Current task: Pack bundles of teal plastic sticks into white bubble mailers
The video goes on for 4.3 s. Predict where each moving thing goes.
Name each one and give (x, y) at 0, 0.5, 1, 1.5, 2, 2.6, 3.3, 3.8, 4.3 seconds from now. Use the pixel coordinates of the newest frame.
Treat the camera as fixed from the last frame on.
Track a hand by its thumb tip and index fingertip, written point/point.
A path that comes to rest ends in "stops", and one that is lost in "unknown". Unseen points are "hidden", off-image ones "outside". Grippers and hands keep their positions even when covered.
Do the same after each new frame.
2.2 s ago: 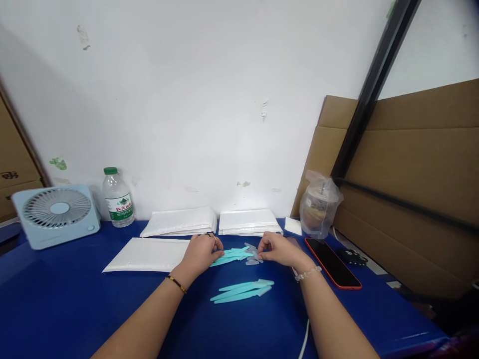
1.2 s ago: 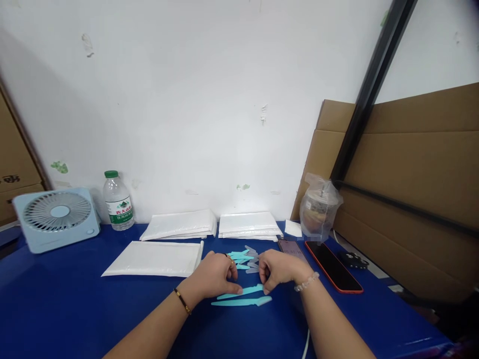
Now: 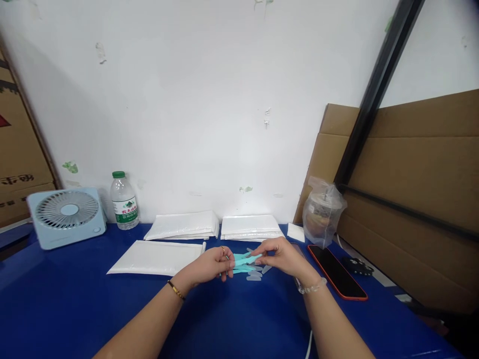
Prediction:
teal plastic stick: (241, 261) (233, 245) (235, 247) (242, 289) stops
teal plastic stick: hidden hidden hidden hidden (232, 260) (235, 248) (236, 251) (235, 293) (235, 293)
left hand: (238, 264)/(234, 266) (226, 244)/(226, 246) (228, 245)/(228, 247) (233, 280)/(233, 285) (224, 259)/(224, 261) (224, 250)/(222, 253) (226, 254)/(224, 256) (227, 270)/(228, 266) (225, 271)/(226, 273)
right hand: (256, 262)/(252, 256) (264, 235)/(261, 234) (256, 241)/(255, 247) (266, 266)/(263, 260) (264, 251)/(262, 249) (258, 242)/(259, 241) (254, 248)/(255, 248) (254, 286)/(253, 280) (267, 270)/(261, 272)

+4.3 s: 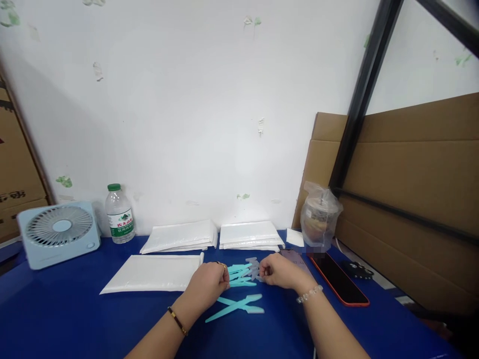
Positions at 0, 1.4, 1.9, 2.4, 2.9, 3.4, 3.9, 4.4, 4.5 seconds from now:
teal plastic stick: (237, 283) (240, 302) stops
teal plastic stick: hidden (237, 283) (237, 297) stops
teal plastic stick: hidden hidden (234, 276) (238, 282) (239, 285) (241, 284) (243, 286) (237, 291) (237, 291)
right hand: (268, 280)/(262, 281) (257, 281)/(255, 283) (269, 266)/(265, 265) (267, 280)/(265, 280) (260, 284)/(259, 285) (263, 285)/(261, 285) (257, 288)/(254, 290) (260, 274)/(256, 274) (260, 273)/(256, 274)

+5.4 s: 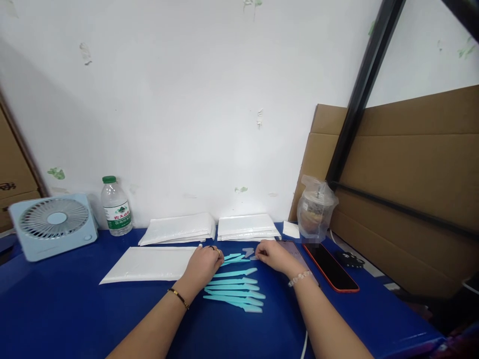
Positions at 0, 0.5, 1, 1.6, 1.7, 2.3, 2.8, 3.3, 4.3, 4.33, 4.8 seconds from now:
bundle of teal plastic sticks: hidden hidden hidden hidden hidden hidden hidden (236, 289) (249, 269) (248, 267) (239, 291)
left hand: (221, 259)/(221, 266) (221, 263)/(221, 271) (219, 263)/(221, 271) (225, 264)/(226, 265) (223, 263)/(225, 265) (225, 266)/(227, 267) (220, 260)/(221, 262) (233, 276)/(231, 251) (241, 280)/(243, 270) (243, 277)/(245, 268) (256, 286)/(250, 285)
right hand: (259, 257)/(256, 260) (258, 257)/(254, 257) (263, 260)/(259, 264) (255, 254)/(247, 254) (254, 254)/(248, 255) (245, 262)/(242, 263) (247, 256)/(245, 257) (244, 258)/(241, 260) (252, 244)/(246, 251) (251, 241)/(245, 249) (227, 257)/(225, 261)

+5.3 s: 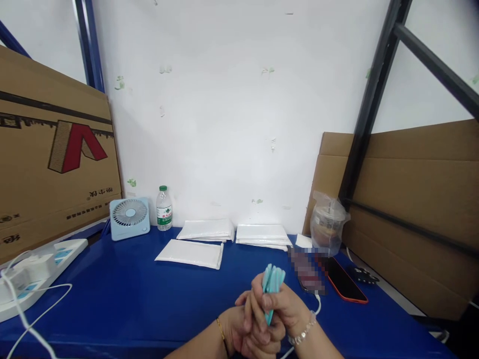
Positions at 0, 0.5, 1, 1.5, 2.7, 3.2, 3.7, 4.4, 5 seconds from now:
white bubble mailer: (192, 253) (193, 254) (192, 264) (233, 257) (245, 279) (219, 225) (216, 224) (212, 223) (212, 223)
white bubble mailer: (261, 232) (261, 232) (261, 232) (261, 232) (261, 232) (261, 232) (256, 231) (259, 216) (245, 225)
bundle of teal plastic sticks: (271, 291) (284, 278) (273, 262) (277, 231) hidden hidden hidden hidden hidden
left hand: (273, 350)/(273, 347) (201, 277)/(210, 247) (207, 277)/(212, 256) (249, 263)/(254, 240) (249, 253)/(251, 241) (195, 224)/(192, 221) unknown
right hand: (268, 298)/(266, 304) (282, 251)/(282, 254) (272, 239)/(271, 245) (277, 212)/(275, 217) (249, 237)/(253, 239) (241, 220)/(242, 224) (274, 238)/(265, 229) (278, 212)/(274, 210) (262, 241)/(254, 243)

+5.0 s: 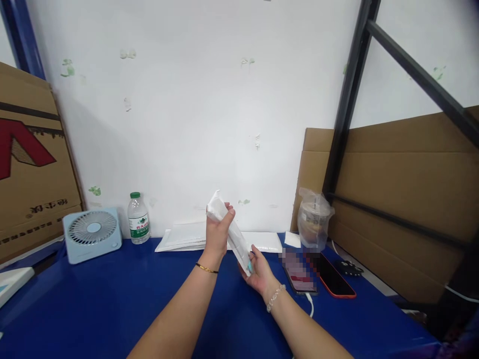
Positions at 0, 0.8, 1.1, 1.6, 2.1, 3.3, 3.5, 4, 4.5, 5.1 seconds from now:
white bubble mailer: (231, 233) (186, 216) (161, 280) (160, 286) stops
bundle of teal plastic sticks: (249, 266) (247, 255) (239, 271) (249, 285) (245, 292) (245, 292) (245, 292) (245, 292) (245, 292) hidden
left hand: (232, 210)/(226, 204) (188, 196)/(187, 190) (211, 279)/(211, 248) (251, 296)/(245, 270) (235, 267)/(235, 271) (239, 274)/(236, 273) (239, 276)/(237, 278) (239, 279)/(236, 275) (235, 274)/(232, 270) (236, 277)/(234, 280)
right hand: (251, 246)/(243, 249) (255, 246)/(256, 255) (250, 250)/(254, 264) (246, 268)/(248, 274) (252, 270)/(251, 269) (260, 280)/(260, 275) (258, 276)/(259, 273) (256, 281)/(258, 277) (261, 277)/(261, 273) (262, 277)/(262, 275)

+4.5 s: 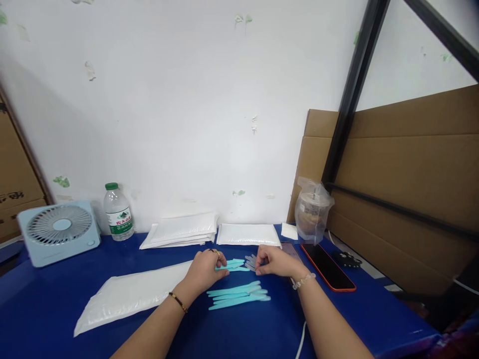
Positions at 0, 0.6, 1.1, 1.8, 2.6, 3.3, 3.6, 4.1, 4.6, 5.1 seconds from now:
teal plastic stick: hidden (240, 311) (240, 311) (240, 311) (240, 311) (241, 286) (230, 256) (233, 259) (234, 262) (229, 258)
left hand: (228, 272)/(225, 267) (229, 275)/(226, 278) (239, 291)/(235, 290) (233, 286)/(230, 288) (229, 278)/(227, 280) (233, 287)/(231, 289) (224, 261)/(223, 266) (224, 261)/(223, 270) (225, 264)/(224, 272) (222, 260)/(220, 269)
right hand: (257, 274)/(257, 269) (257, 273)/(257, 272) (254, 290)/(256, 282) (257, 289)/(258, 283) (253, 279)/(254, 277) (256, 288)/(255, 285) (257, 260)/(255, 264) unknown

